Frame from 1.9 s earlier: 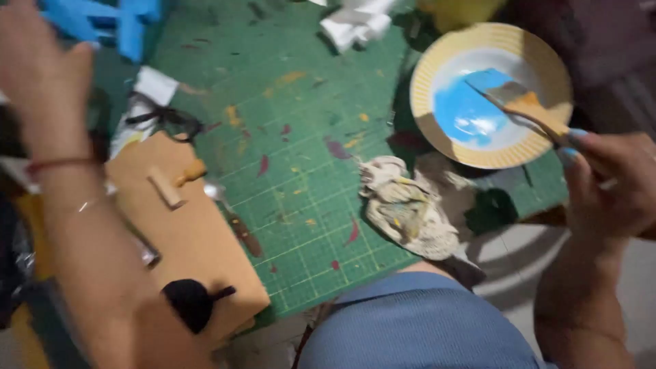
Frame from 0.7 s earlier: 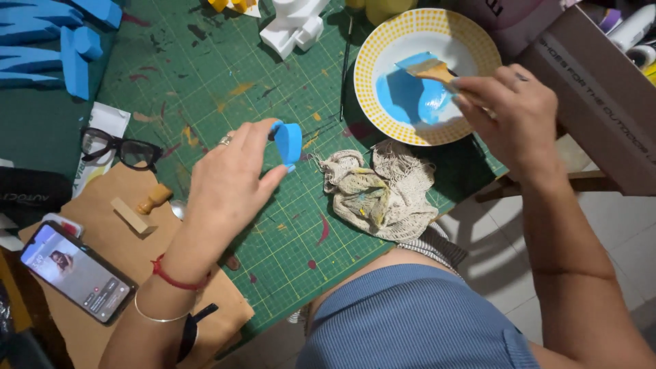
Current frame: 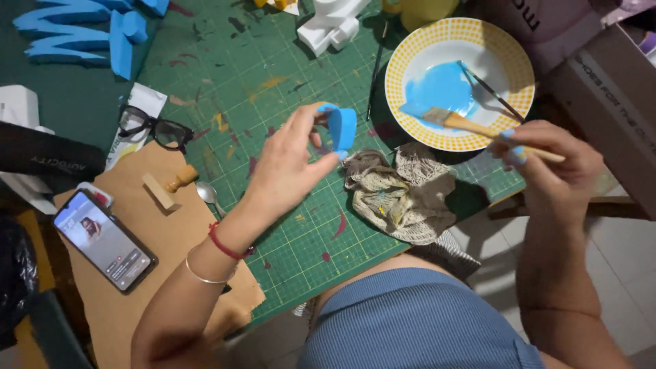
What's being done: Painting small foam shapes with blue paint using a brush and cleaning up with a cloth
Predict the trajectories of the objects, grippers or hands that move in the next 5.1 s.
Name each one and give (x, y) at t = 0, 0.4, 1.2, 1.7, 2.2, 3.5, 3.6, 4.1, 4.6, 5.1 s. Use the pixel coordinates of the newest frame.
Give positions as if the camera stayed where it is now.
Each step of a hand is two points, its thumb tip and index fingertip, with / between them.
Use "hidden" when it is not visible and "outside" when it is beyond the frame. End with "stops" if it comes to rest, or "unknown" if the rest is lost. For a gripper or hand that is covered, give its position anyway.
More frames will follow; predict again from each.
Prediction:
wide wooden paintbrush: (459, 123) (441, 149) (451, 147) (457, 148) (439, 151) (428, 156) (430, 152) (436, 148) (446, 144) (463, 149)
small blue foam teardrop shape: (342, 129) (360, 142) (361, 149) (361, 148) (361, 149) (357, 150) (355, 150) (359, 151) (364, 146) (368, 156)
left hand: (333, 154)/(331, 112) (346, 168)/(351, 125) (349, 175)/(346, 129) (351, 175)/(348, 129) (354, 173)/(353, 125) (349, 169)/(353, 128) (348, 167)/(350, 128) (354, 169)/(351, 129) (352, 168)/(350, 125) (344, 167)/(355, 155)
right hand: (514, 151)/(509, 137) (496, 170)/(500, 162) (501, 166)/(512, 160) (508, 168)/(516, 164) (494, 177)/(497, 166) (501, 174)/(501, 158) (500, 171)/(500, 154) (505, 166)/(505, 150) (514, 161)/(514, 145) (536, 163)/(537, 151)

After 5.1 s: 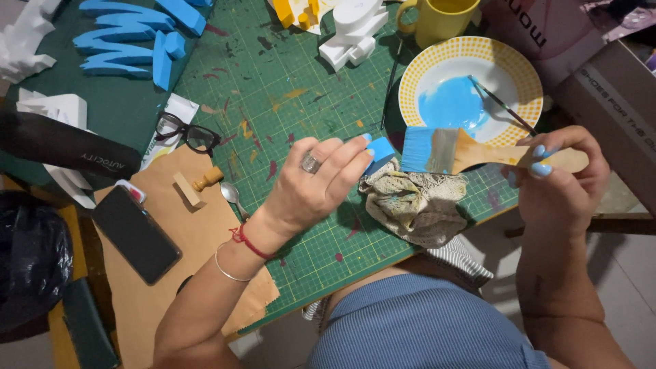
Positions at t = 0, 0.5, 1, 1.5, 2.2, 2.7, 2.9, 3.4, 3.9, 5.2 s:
wide wooden paintbrush: (469, 153) (454, 167) (452, 167) (459, 149) (437, 155) (439, 151) (440, 151) (457, 144) (443, 149) (425, 150)
small blue foam teardrop shape: (379, 153) (382, 165) (379, 168) (381, 166) (363, 144) (365, 139) (364, 136) (358, 133) (356, 137) (352, 125)
left hand: (357, 163)/(367, 152) (374, 182)/(378, 172) (372, 182)/(378, 176) (370, 179)/(372, 172) (345, 159)/(354, 135) (356, 168)/(357, 125) (353, 160)/(354, 118) (344, 146)/(325, 117) (338, 145)/(322, 120) (345, 139)/(320, 109)
right hand: (539, 165)/(540, 154) (525, 165)/(523, 155) (521, 159)/(519, 152) (523, 146)/(522, 137) (499, 172)/(506, 161) (500, 173)/(504, 162) (501, 174)/(507, 165) (511, 169)/(520, 165) (498, 166)/(499, 164) (468, 190)/(463, 178)

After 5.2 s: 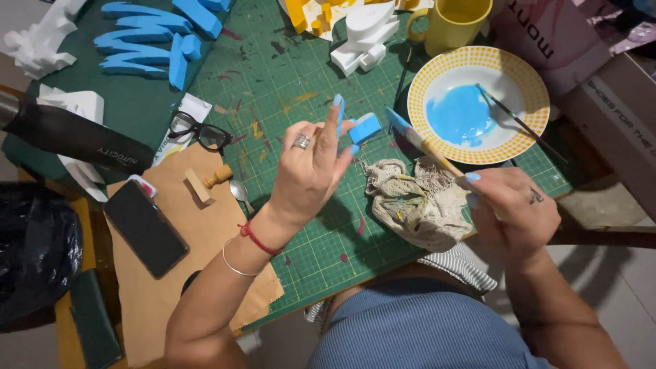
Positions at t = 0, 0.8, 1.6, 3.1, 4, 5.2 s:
wide wooden paintbrush: (435, 154) (409, 162) (426, 151) (469, 112) stops
small blue foam teardrop shape: (364, 128) (362, 128) (314, 106) (162, 85) (163, 86) hidden
left hand: (356, 142)/(335, 110) (355, 137)/(338, 108) (308, 114)/(279, 73) (147, 94)/(147, 97) (150, 94)/(143, 91) (188, 45)/(189, 24)
right hand: (476, 193)/(472, 182) (450, 193)/(434, 191) (460, 181)/(451, 175) (513, 156)/(502, 149) (508, 150)/(500, 144) (512, 166)/(506, 139)

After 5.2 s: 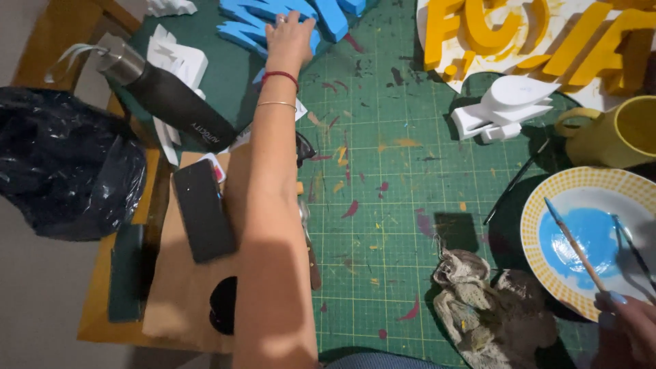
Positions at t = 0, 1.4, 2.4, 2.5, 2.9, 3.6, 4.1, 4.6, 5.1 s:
wide wooden paintbrush: (574, 244) (557, 269) (490, 304) (490, 304) (526, 326) (493, 295) (504, 300) (511, 306) (500, 310)
small rounded blue foam shape: (313, 38) (324, 44) (438, 223) (440, 228) (419, 247) (422, 273) (428, 278) (429, 286) (426, 291)
left hand: (303, 39)/(313, 19) (317, 58)/(318, 22) (417, 251)/(439, 201) (421, 256)/(439, 205) (407, 273)/(417, 229) (410, 296)/(415, 255) (404, 295)/(422, 257) (408, 309)/(423, 265) (405, 312)/(421, 269)
right hand: (603, 330)/(609, 297) (592, 343)/(594, 317) (515, 354)/(510, 345) (515, 354)/(512, 346) outside/(583, 368) (562, 332)/(561, 316) (563, 333)/(565, 321) (569, 340)/(572, 326) (565, 341)/(567, 326)

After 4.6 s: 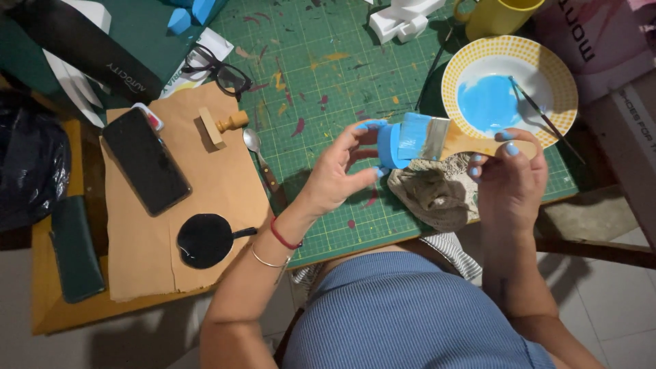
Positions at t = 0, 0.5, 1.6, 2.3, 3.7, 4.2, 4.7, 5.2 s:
wide wooden paintbrush: (460, 142) (452, 146) (496, 125) (503, 141) (473, 135) (483, 139) (447, 146) (472, 136)
left hand: (378, 169)/(382, 124) (377, 172)/(381, 127) (376, 159)/(375, 119) (374, 160)/(369, 120) (374, 170)/(377, 123) (373, 160)/(369, 117) (374, 165)/(373, 123) (375, 166)/(372, 125)
right hand: (507, 146)/(507, 139) (504, 146)/(503, 136) (511, 144)/(503, 129) (556, 157)/(549, 144) (527, 125)/(525, 122) (565, 169)/(536, 160) (509, 152)/(501, 146) (536, 139)/(526, 132)

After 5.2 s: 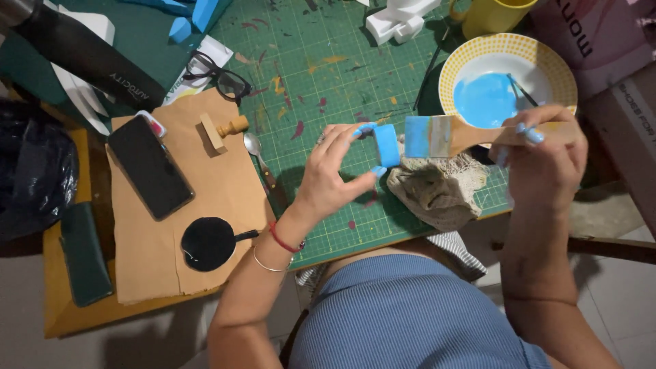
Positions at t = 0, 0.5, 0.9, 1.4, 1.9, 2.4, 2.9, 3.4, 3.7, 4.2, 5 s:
wide wooden paintbrush: (468, 135) (470, 133) (466, 136) (473, 148) (473, 143) (461, 138) (444, 144) (429, 154) (463, 141) (446, 141) (413, 152)
small rounded blue foam shape: (386, 146) (387, 146) (386, 144) (388, 146) (390, 149) (363, 122) (366, 128) (371, 135) (352, 122) (350, 120) (346, 115)
left hand: (372, 168)/(368, 127) (375, 169)/(369, 128) (376, 163)/(371, 129) (370, 147)/(380, 140) (370, 153)/(379, 145) (354, 140)/(357, 115) (355, 143)/(365, 122) (357, 149)/(370, 125) (328, 129)/(362, 119) (323, 128)/(363, 124) (318, 128)/(358, 117)
right hand: (532, 137)/(523, 130) (540, 134)/(532, 147) (537, 131)/(526, 140) (544, 142)/(533, 138) (552, 138)/(537, 154) (519, 155)/(510, 142) (501, 167)/(485, 149) (486, 171)/(474, 156) (518, 158)/(512, 144) (501, 163)/(491, 147) (439, 189)/(433, 179)

